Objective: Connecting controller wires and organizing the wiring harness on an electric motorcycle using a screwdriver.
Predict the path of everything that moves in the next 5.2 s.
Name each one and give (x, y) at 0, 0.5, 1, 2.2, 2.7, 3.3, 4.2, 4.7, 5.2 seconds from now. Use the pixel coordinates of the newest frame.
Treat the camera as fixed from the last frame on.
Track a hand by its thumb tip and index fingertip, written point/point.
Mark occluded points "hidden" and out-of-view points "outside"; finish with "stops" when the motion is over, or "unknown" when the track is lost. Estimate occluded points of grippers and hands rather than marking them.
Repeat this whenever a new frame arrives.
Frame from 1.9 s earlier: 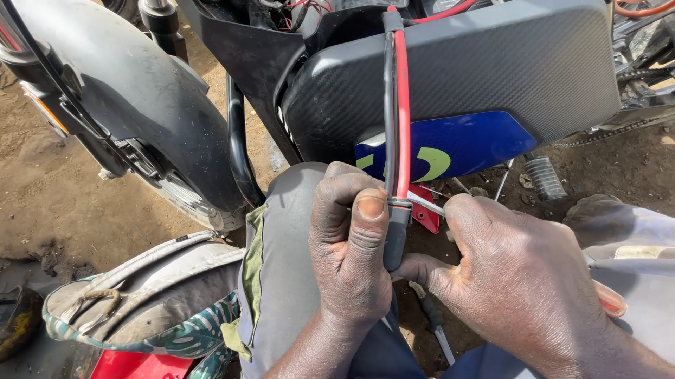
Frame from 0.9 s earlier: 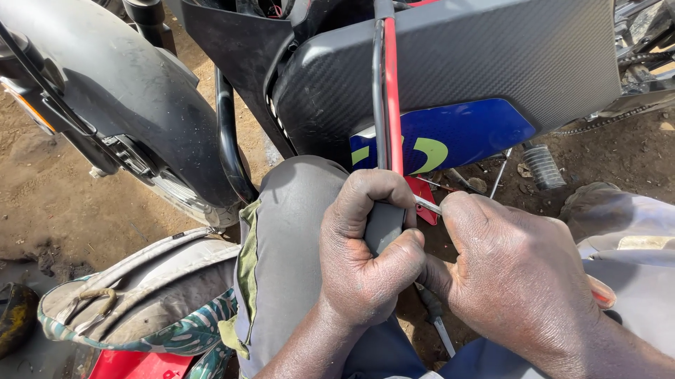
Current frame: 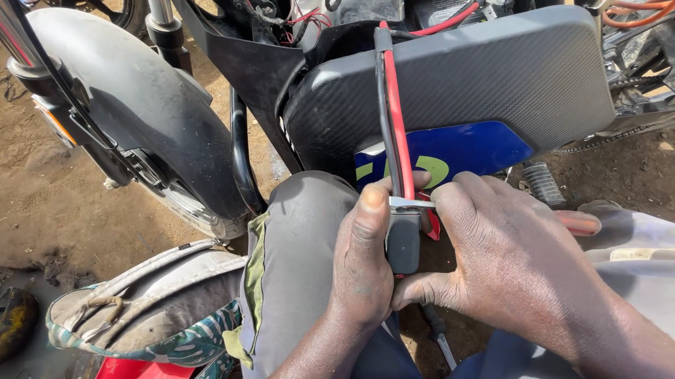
grey connector with red and black cable: (404, 223) (403, 232) (405, 233) (413, 232) (420, 223) (439, 226) (404, 219) (375, 210) (365, 220)
flat screwdriver with red handle: (485, 213) (478, 227) (475, 228) (483, 233) (483, 241) (486, 201) (463, 216) (471, 147) (418, 191)
left hand: (374, 191)/(428, 180) (402, 191)/(430, 199) (403, 200)/(429, 204) (401, 204)/(417, 225) (411, 207)/(395, 233) (484, 248)/(415, 197) (433, 232)/(391, 202) (354, 201)/(374, 164) (346, 210)/(360, 172)
right hand: (392, 298)/(450, 225) (400, 297)/(431, 215) (398, 292)/(438, 225) (408, 290)/(440, 234) (448, 284)/(452, 251) (467, 259)/(465, 218) (447, 259)/(411, 232) (469, 165)/(438, 155) (383, 307)/(411, 212)

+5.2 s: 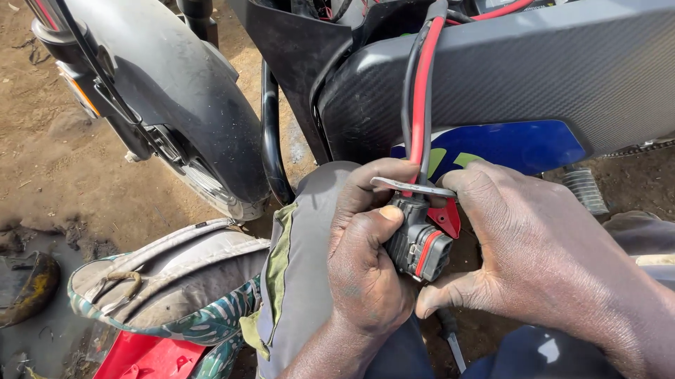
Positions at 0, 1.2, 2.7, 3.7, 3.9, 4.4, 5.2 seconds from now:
grey connector with red and black cable: (413, 230) (387, 210) (425, 207) (454, 224) (464, 223) (465, 230) (460, 219)
flat screwdriver with red handle: (464, 196) (441, 203) (595, 131) (589, 202) outside (636, 220) (624, 177)
left hand: (394, 216)/(412, 175) (375, 199)/(391, 185) (464, 234)/(452, 169) (474, 253)/(481, 212) (474, 257)/(490, 211) (472, 258)/(488, 216) (484, 255)/(488, 192)
right hand: (415, 317)/(452, 218) (397, 313)/(435, 214) (600, 110)/(580, 120) (587, 187)/(503, 221) outside/(654, 190) (601, 242)/(589, 195) (566, 153)/(547, 146)

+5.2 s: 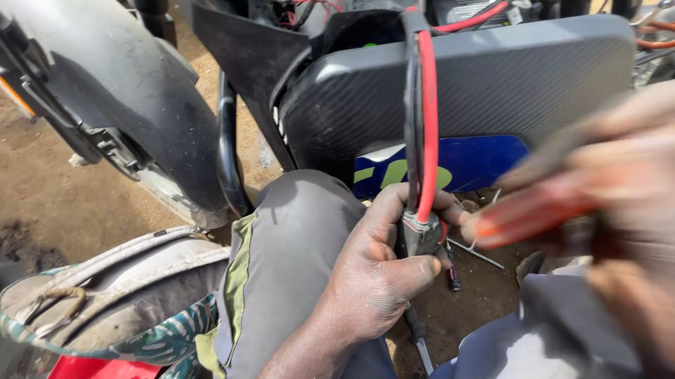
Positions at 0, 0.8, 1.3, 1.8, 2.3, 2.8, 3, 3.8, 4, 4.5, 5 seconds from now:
grey connector with red and black cable: (421, 232) (422, 229) (429, 242) (443, 242) (444, 242) (451, 239) (441, 233) (441, 241) (447, 238) (444, 240) (463, 240)
flat screwdriver with red handle: (570, 196) (545, 203) (533, 207) (588, 195) (650, 225) (627, 164) (662, 206) (628, 181) (604, 172) (636, 213) (548, 148)
left hand: (444, 268)/(448, 205) (446, 265)/(445, 213) (459, 267)/(457, 223) (471, 286)/(460, 215) (461, 279)/(459, 221) (443, 270)/(454, 205) (440, 264)/(448, 202) (433, 271)/(463, 208) (449, 268)/(460, 199) (448, 272)/(446, 220) (455, 272)/(455, 225)
right hand: (517, 171)/(500, 162) (632, 224)/(607, 220) (548, 205)/(536, 201) (566, 162)/(567, 153) (492, 195)/(489, 188) (575, 159)/(590, 153) (499, 178)/(514, 179) (579, 171)/(575, 183) (541, 174)/(535, 184) (632, 204)/(616, 195) (512, 182)/(523, 166)

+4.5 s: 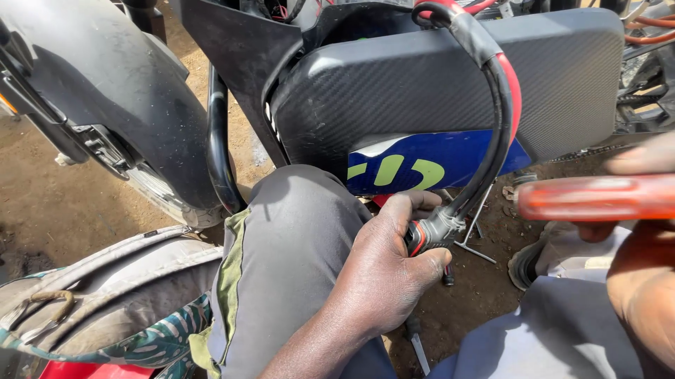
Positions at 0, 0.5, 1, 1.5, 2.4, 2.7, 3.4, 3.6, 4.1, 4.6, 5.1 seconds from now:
grey connector with red and black cable: (437, 230) (456, 229) (441, 247) (467, 279) (481, 249) (471, 255) (427, 236) (427, 244) (436, 254) (438, 258) (427, 268)
flat screwdriver with red handle: (622, 198) (537, 137) (513, 158) (560, 149) (548, 150) (500, 182) (674, 214) (624, 238) (468, 229) (467, 222) (479, 232)
left hand: (441, 261)/(439, 210) (448, 261)/(447, 214) (475, 278)/(476, 227) (506, 324)/(516, 254) (491, 310)/(492, 231) (508, 283)/(482, 241) (410, 202)/(437, 206) (415, 208)/(429, 206) (424, 217)/(426, 215) (432, 218)/(444, 221) (415, 217)/(429, 229)
right hand: (618, 189)/(603, 181) (503, 171)/(514, 155) (469, 181)/(463, 192) (502, 199)/(487, 197) (483, 191)/(540, 215) (473, 210)/(520, 233) outside (578, 245)/(523, 227) (457, 251)/(465, 254) (458, 254)/(470, 270) (463, 272)/(496, 280)

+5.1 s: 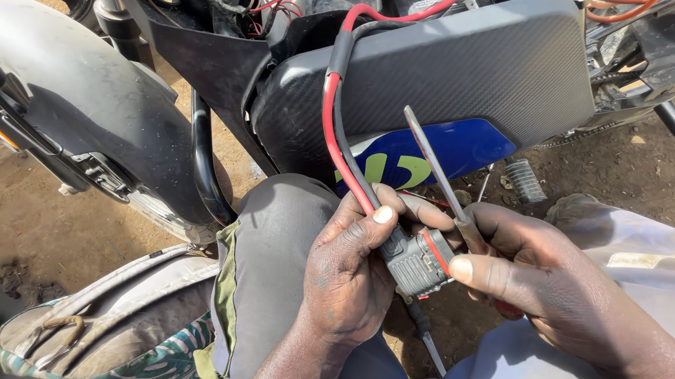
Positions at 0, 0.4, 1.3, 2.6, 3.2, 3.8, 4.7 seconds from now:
grey connector with red and black cable: (412, 260) (382, 276) (389, 262) (381, 261) (371, 254) (378, 250) (387, 245)
flat screwdriver with red handle: (464, 221) (447, 253) (417, 240) (423, 301) (399, 310) (408, 307) (434, 241)
left hand: (390, 211)/(407, 221) (366, 227)/(382, 217) (350, 192)/(396, 206) (361, 192)/(387, 233) (359, 187)/(363, 230) (363, 182)/(363, 225) (376, 179)/(393, 220)
right hand: (451, 263)/(484, 267) (423, 308)/(435, 291) (415, 263)/(438, 290) (381, 310)/(434, 281) (361, 276)/(402, 238) (379, 279)/(395, 218) (404, 247)/(415, 272)

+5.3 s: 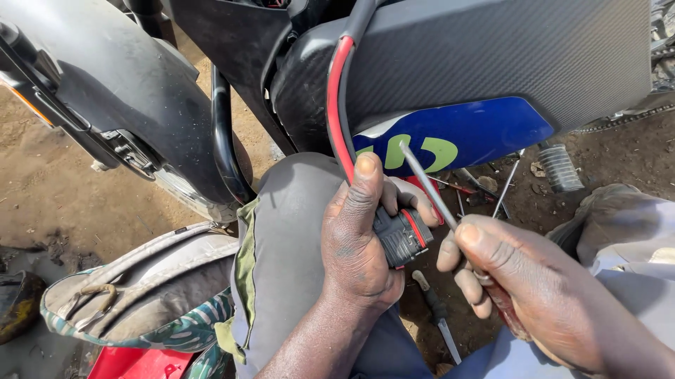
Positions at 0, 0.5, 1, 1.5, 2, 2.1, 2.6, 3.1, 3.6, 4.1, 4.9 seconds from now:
grey connector with red and black cable: (398, 235) (400, 237) (400, 236) (403, 237) (394, 234) (395, 233) (399, 232) (412, 229) (398, 232) (393, 225) (392, 229)
flat screwdriver with red handle: (460, 234) (439, 272) (440, 264) (437, 268) (443, 268) (443, 267) (440, 265) (435, 259) (449, 216) (439, 207) (451, 237)
left hand: (369, 160)/(386, 209) (413, 175)/(392, 207) (418, 178)/(390, 205) (423, 182)/(396, 202) (414, 175)/(387, 206) (415, 176)/(387, 205) (420, 179)/(388, 204) (413, 170)/(396, 197) (359, 157)/(399, 202) (356, 155)/(392, 195) (343, 156)/(393, 187)
right hand: (467, 225)/(439, 270) (437, 267)/(431, 311) (443, 262)/(434, 307) (439, 262)/(434, 306) (445, 260)/(438, 306) (446, 260)/(439, 306) (442, 259)/(440, 305) (440, 246)/(438, 294) (430, 234)/(421, 240) (420, 224)/(420, 235) (400, 282)/(443, 257)

